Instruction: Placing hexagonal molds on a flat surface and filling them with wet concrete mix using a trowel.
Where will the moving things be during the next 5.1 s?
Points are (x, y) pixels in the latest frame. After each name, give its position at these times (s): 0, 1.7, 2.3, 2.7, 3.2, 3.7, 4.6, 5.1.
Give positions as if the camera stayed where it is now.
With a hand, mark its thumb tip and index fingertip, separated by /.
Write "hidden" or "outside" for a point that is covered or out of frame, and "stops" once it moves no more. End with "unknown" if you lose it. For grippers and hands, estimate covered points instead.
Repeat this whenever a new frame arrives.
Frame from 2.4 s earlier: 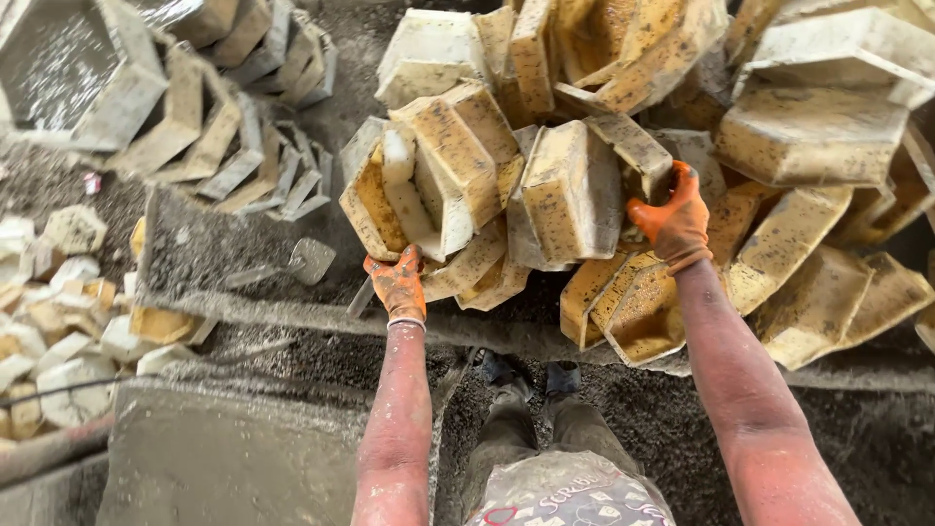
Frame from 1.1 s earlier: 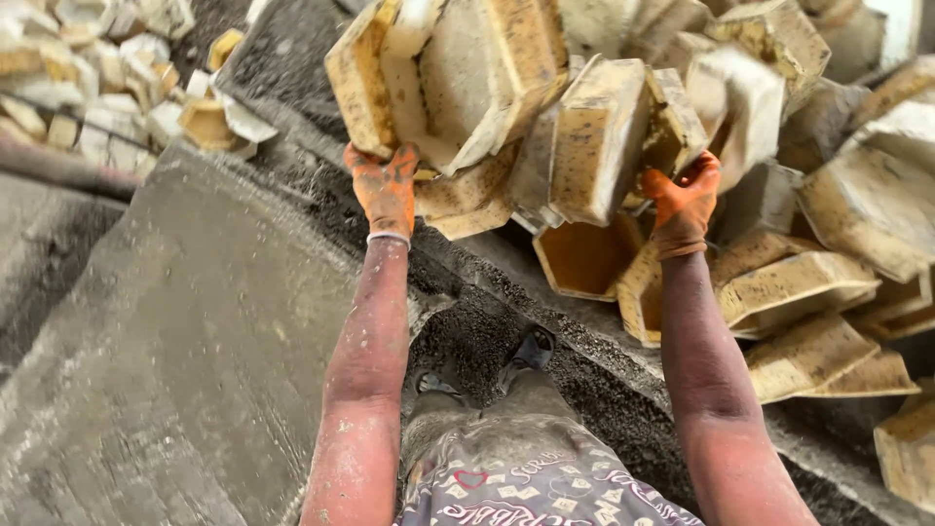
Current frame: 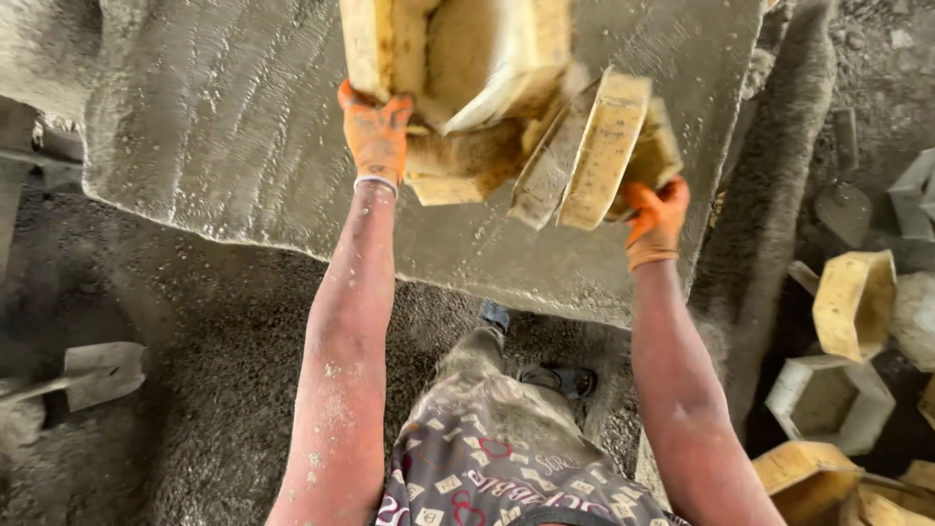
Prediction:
yellow hexagonal mold: (371, 44) outside (347, 125) (376, 147) (422, 153) (339, 206) (355, 165) (375, 197)
yellow hexagonal mold: (460, 153) (526, 68) (526, 68) (526, 68) (624, 144) (603, 144) (605, 175) (548, 225)
yellow hexagonal mold: (456, 186) (541, 116) (541, 116) (541, 116) hidden hidden (569, 185) (565, 233)
yellow hexagonal mold: (552, 158) (724, 182) stops
speckled yellow hexagonal mold: (603, 149) (706, 98) stops
white hexagonal mold: (475, 58) (647, 77) stops
yellow hexagonal mold: (538, 51) outside hidden hidden hidden hidden hidden hidden
left hand: (357, 93)/(366, 82) (404, 44)/(404, 30) (365, 185)/(359, 196) (442, 196)/(414, 175) (415, 172)/(421, 163) (326, 228)/(290, 214) (319, 169)/(330, 159) (474, 248)/(463, 215)
right hand: (639, 190)/(660, 169) (618, 351)/(632, 343) (632, 365)/(630, 369) (630, 306)/(640, 286) (583, 182)/(605, 174) (571, 179)/(580, 174) (624, 215)/(623, 218) (562, 248)/(570, 234)

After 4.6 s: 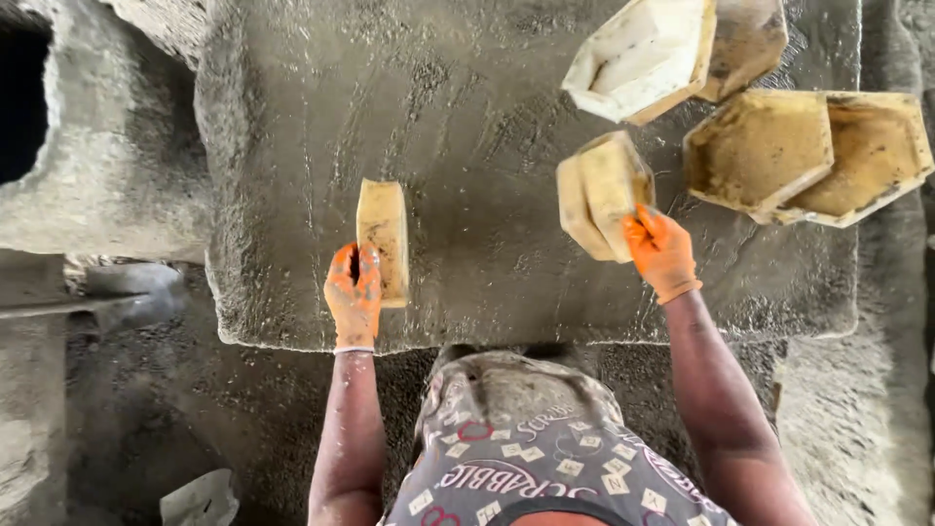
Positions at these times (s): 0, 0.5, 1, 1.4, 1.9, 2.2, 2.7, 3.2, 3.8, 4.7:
yellow hexagonal mold: (383, 243) (409, 267) (375, 266) (375, 266) (364, 259) (360, 282) (334, 284) (321, 294) stops
yellow hexagonal mold: (617, 190) (579, 248) (575, 253) (631, 243) (572, 121) (494, 187) (441, 241) (435, 269) (427, 283) (427, 286)
yellow hexagonal mold: (584, 212) (594, 258) (581, 265) (589, 266) (533, 228) (533, 228) (533, 228) (617, 230) (580, 215) (538, 274)
left hand: (353, 256)/(360, 244) (511, 288)/(493, 260) (565, 287)/(557, 249) (571, 285)/(564, 255) (442, 284)/(423, 262) (400, 317)/(401, 309) (411, 303)/(381, 283) (394, 279)/(371, 263) (383, 297)/(362, 285) (385, 292)/(357, 282)
right hand: (648, 218)/(648, 221) (596, 265)/(600, 250) (593, 272)/(596, 257) (687, 269)/(674, 283) (600, 166)/(623, 133) (510, 219)/(515, 202) (451, 304)/(453, 262) (567, 256)/(591, 235) (651, 232)/(635, 221) (651, 207)/(669, 195)

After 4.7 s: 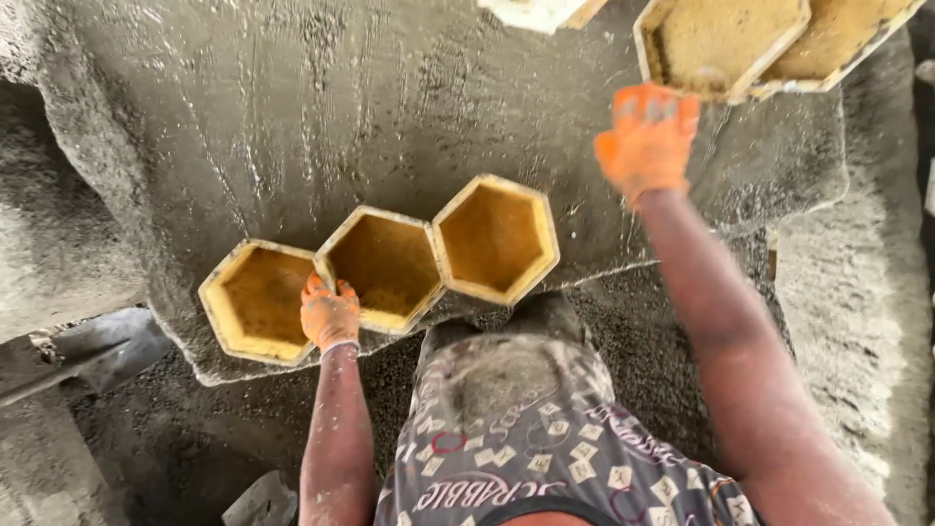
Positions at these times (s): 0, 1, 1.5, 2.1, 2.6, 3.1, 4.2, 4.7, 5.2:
yellow hexagonal mold: (719, 37) (632, 167) (607, 195) stops
speckled yellow hexagonal mold: (847, 37) (847, 37) (847, 37) (832, 12) (730, 135) (721, 158) stops
yellow hexagonal mold: hidden (703, 33) (703, 33) (703, 33) (703, 33) (703, 33) (860, 102) (867, 118) (844, 143)
left hand: (341, 280)/(310, 276) (334, 287)/(304, 289) (336, 287)/(301, 287) (328, 287)/(294, 294) (331, 288)/(299, 300) (324, 298)/(287, 312) (317, 312)/(292, 317) (300, 326)/(286, 322) (311, 313)/(272, 322)
right hand: (599, 131)/(619, 111) (643, 219)/(645, 213) (591, 257)/(588, 231) (795, 64)/(794, 61) (667, 163)/(669, 160) (762, 18)/(771, 25) (824, 138)/(827, 139) (800, 186)/(805, 160) (751, 151)/(772, 154)

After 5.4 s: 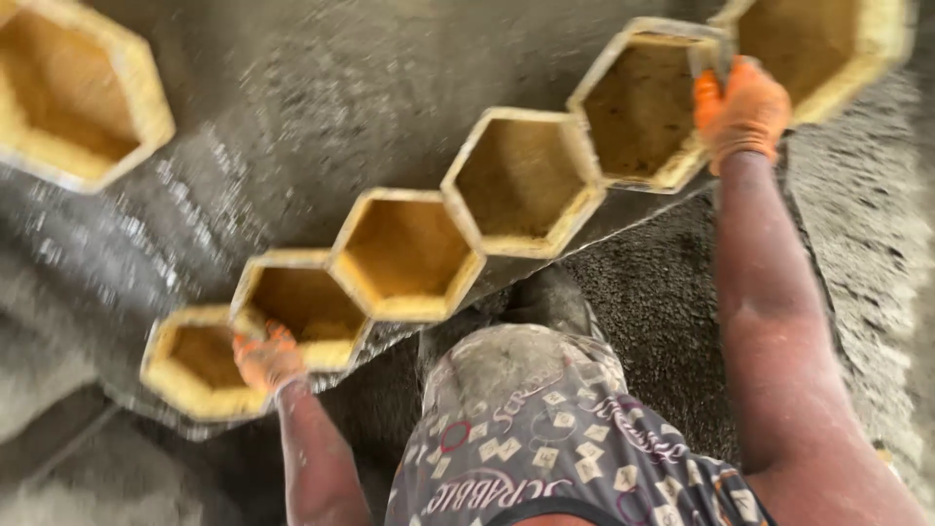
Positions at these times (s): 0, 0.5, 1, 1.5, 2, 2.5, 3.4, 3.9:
yellow hexagonal mold: (73, 91) (73, 91) (73, 91) (169, 115) (259, 178) stops
yellow hexagonal mold: (811, 44) (734, 83) (637, 131) stops
white hexagonal mold: outside outside outside outside outside outside (96, 95) (96, 95)
left hand: (247, 331)/(244, 327) (294, 286)/(269, 298) (311, 281)/(293, 289) (311, 274)/(291, 270) (309, 269)/(289, 270) (325, 267)/(300, 264) (313, 267)/(289, 260) (322, 269)/(296, 259)
right hand: (702, 74)/(735, 75) (743, 38)/(787, 16) (396, 99)/(386, 68) (217, 181)/(224, 169) (225, 159)/(228, 125) (349, 6)/outside outside (366, 74)/(352, 56)

